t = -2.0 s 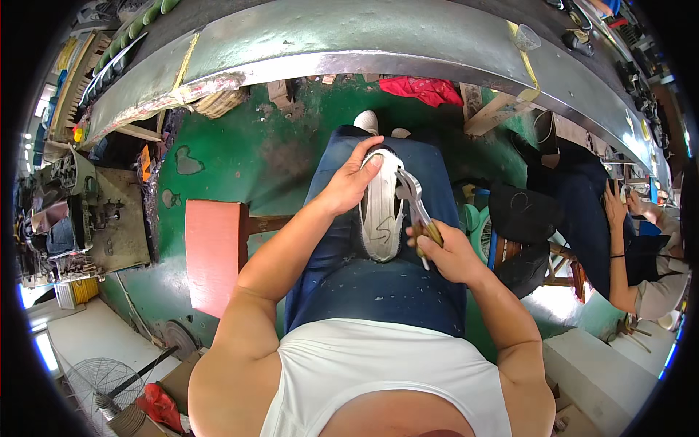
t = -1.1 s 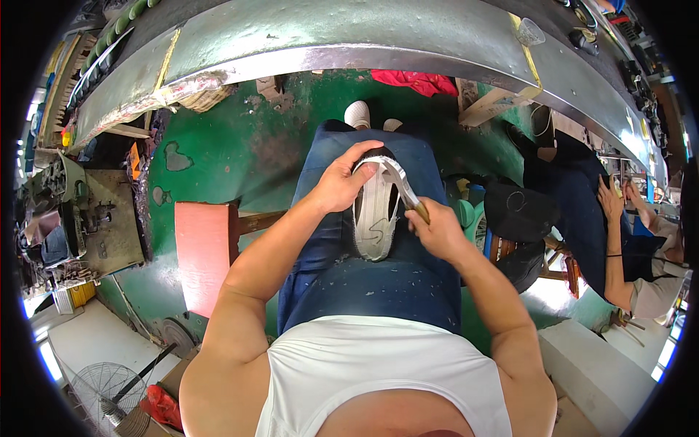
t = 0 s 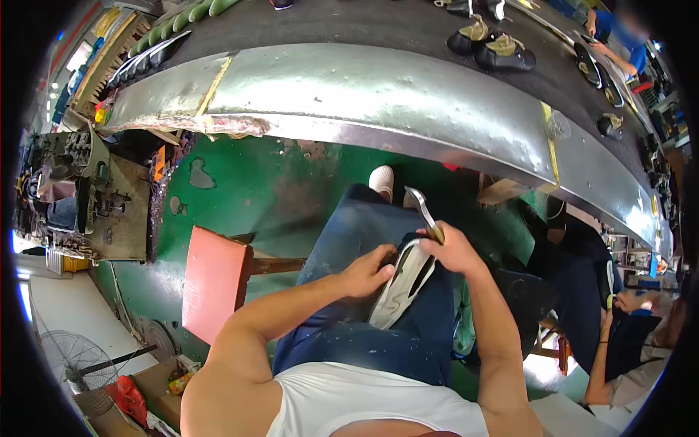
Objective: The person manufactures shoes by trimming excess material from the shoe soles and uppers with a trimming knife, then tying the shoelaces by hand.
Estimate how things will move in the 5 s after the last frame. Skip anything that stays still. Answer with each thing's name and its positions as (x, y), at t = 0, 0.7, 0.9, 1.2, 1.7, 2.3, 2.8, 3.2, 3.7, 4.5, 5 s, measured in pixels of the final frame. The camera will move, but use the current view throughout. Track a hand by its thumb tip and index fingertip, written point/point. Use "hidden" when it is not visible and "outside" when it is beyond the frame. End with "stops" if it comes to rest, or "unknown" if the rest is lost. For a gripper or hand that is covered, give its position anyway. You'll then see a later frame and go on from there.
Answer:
metal lasting pliers: (427, 216) (446, 234) (431, 253) (433, 284) (412, 291) (417, 265) (435, 218) (425, 247) (456, 282) (419, 275) (442, 267)
black shoe with beige laces: (402, 282) (400, 274) (393, 278) (399, 277) (403, 278) (400, 267) (399, 264) (397, 265) (399, 255) (396, 274) (401, 271)
left hand: (396, 268)/(396, 250) (400, 272)/(386, 262) (377, 268)/(378, 273) (387, 295)/(390, 267) (382, 277)/(391, 262) (378, 257)/(382, 246) (393, 267)/(401, 243) (384, 275)/(373, 256) (376, 268)/(377, 221) (386, 246)/(396, 244) (409, 256)/(399, 240)
right hand: (424, 239)/(429, 230) (417, 266)/(432, 250) (413, 283)/(426, 268) (433, 309)/(440, 295) (433, 310)/(437, 296) (428, 289)/(434, 276) (438, 246)/(445, 251) (429, 271)/(433, 277) (448, 295)/(441, 294) (429, 298)/(437, 291) (437, 287)/(435, 293)

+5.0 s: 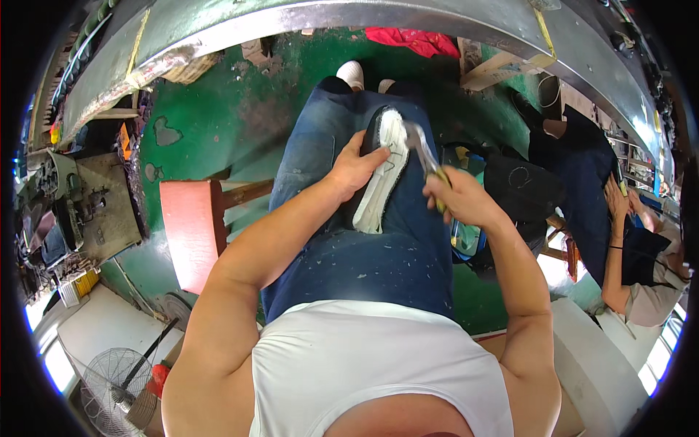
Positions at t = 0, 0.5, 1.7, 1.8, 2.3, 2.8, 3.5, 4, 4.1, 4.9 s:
metal lasting pliers: (427, 160) (403, 201) (428, 141) (451, 102) outside outside hidden outside (516, 40) (434, 179)
black shoe with beige laces: (381, 170) (380, 171) (380, 169) (378, 167) outside outside outside outside outside hidden
black shoe with orange laces: hidden hidden hidden hidden outside outside hidden outside outside (374, 166)
black shoe with red laces: hidden hidden hidden hidden hidden hidden outside (191, 1) stops
left hand: (387, 151)/(374, 136) (395, 160)/(377, 141) (384, 156)/(365, 139) (386, 135)/(376, 136) outside unknown
right hand: (425, 184)/(424, 191) (421, 217)/(431, 220) (437, 152)/(438, 169) (460, 123)/(458, 129) outside outside unknown

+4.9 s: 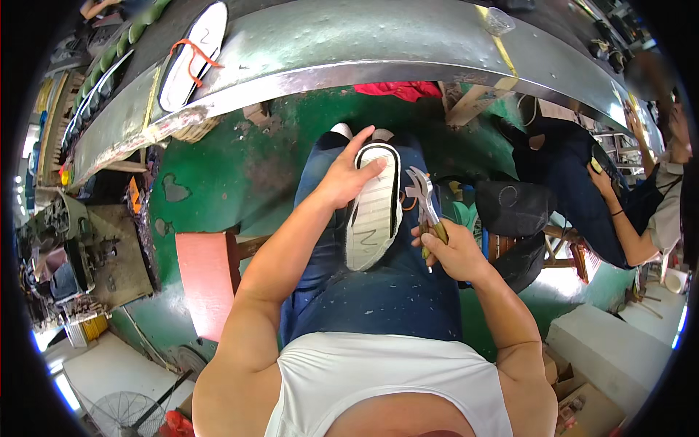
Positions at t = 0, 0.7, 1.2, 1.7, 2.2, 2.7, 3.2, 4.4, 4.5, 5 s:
metal lasting pliers: (427, 210) (362, 201) (364, 196) (379, 180) (418, 208) (392, 232) (390, 234) (407, 163) (394, 180) (410, 215)
black shoe with orange laces: (372, 206) (335, 222) (332, 218) (338, 214) (372, 216) (379, 214) (378, 205) (375, 202) (381, 202) (379, 208)
left hand: (382, 161)/(374, 136) (322, 185)/(320, 157) (315, 177)/(313, 157) (328, 229)/(313, 198) (357, 240)/(368, 200) (358, 246)/(356, 208) (346, 203)/(351, 197) (373, 220)/(377, 191) (376, 225)/(379, 194) (367, 251)/(349, 206)
right hand: (423, 235)/(418, 233) (373, 228)/(374, 215) (380, 224)/(389, 220) (363, 217)/(378, 208) (415, 239)/(417, 233) (416, 239)/(416, 224) (409, 249)/(408, 232) (411, 193)/(416, 185) (404, 193)/(415, 188) (413, 235)/(419, 224)

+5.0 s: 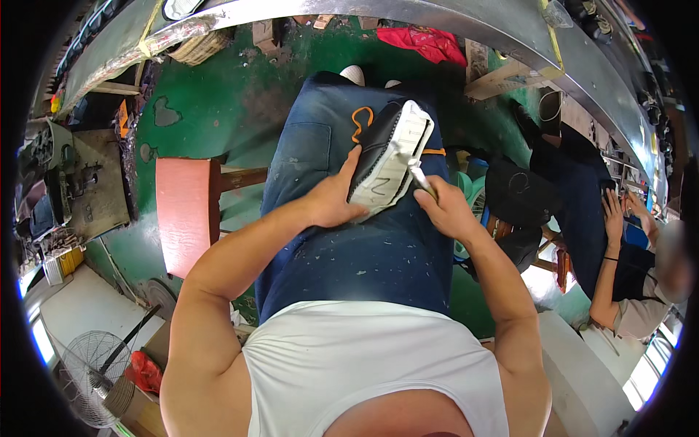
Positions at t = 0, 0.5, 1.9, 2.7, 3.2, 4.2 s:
metal lasting pliers: (418, 175) (444, 179) (403, 152) (421, 142) (389, 189) (399, 215)
left hand: (366, 204)/(355, 150) (405, 132)/(399, 111) (377, 140)/(380, 108) (385, 144)/(377, 121) (391, 151)/(388, 136) (398, 172)/(389, 128)
right hand: (418, 196)/(425, 187) (439, 204)/(438, 193) (399, 175)/(391, 179) (426, 169)/(430, 176) (408, 207)/(420, 186) (419, 230)/(426, 219)

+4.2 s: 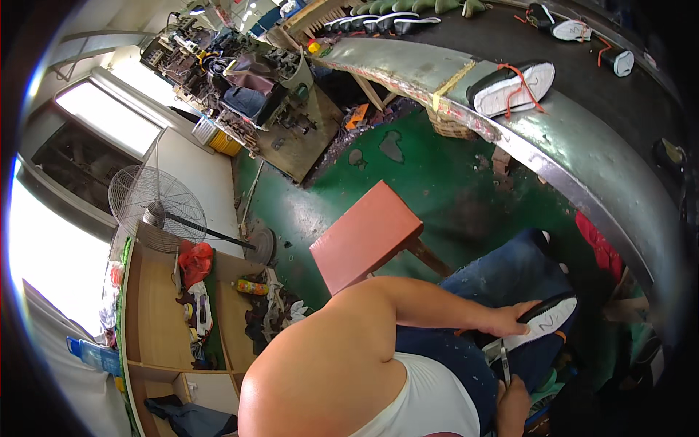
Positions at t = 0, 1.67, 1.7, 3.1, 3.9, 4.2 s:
metal lasting pliers: (505, 362) (657, 247) stops
black shoe with orange laces: (532, 326) (547, 289) (549, 287) (560, 269) (564, 268) (566, 266)
left hand: (526, 335)/(543, 302) (513, 284)/(521, 286) (509, 276)/(518, 282) (502, 262)/(506, 263) (523, 290)/(523, 296) (537, 298)/(547, 298)
right hand: (504, 382)/(512, 379) (520, 344)/(522, 346) (522, 345)/(520, 349) (570, 325)/(567, 320) (564, 299)/(564, 298) (535, 298)/(531, 303)

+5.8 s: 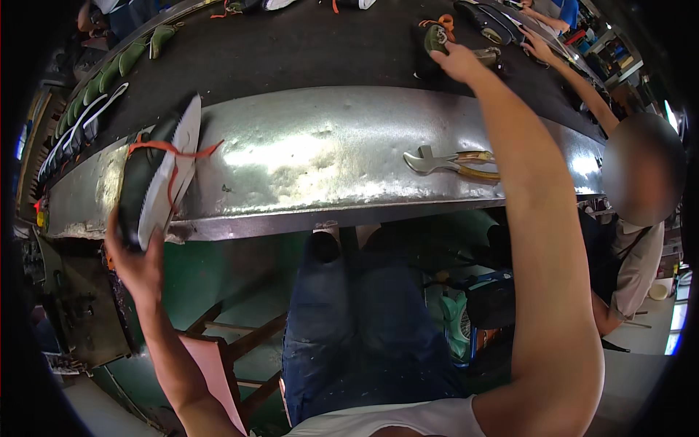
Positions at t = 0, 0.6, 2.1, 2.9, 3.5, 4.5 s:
metal lasting pliers: (450, 164) (458, 198) (346, 269) (368, 322) (371, 333) (382, 324)
black shoe with orange laces: (434, 46) (443, 63) hidden hidden hidden hidden
black shoe with red laces: (159, 173) (316, 361) (348, 339) (344, 339) (345, 338) (353, 322)
left hand: (154, 230)/(119, 206) (291, 343)/(272, 290) (343, 312)/(337, 281) (334, 303)/(333, 278) (333, 299)/(330, 274) (231, 339)/(226, 339)
right hand: (431, 52)/(438, 46) (462, 215)/(470, 183) (357, 291)/(357, 268) (380, 337)/(379, 324) (389, 345)/(387, 335) (366, 326)/(371, 309)

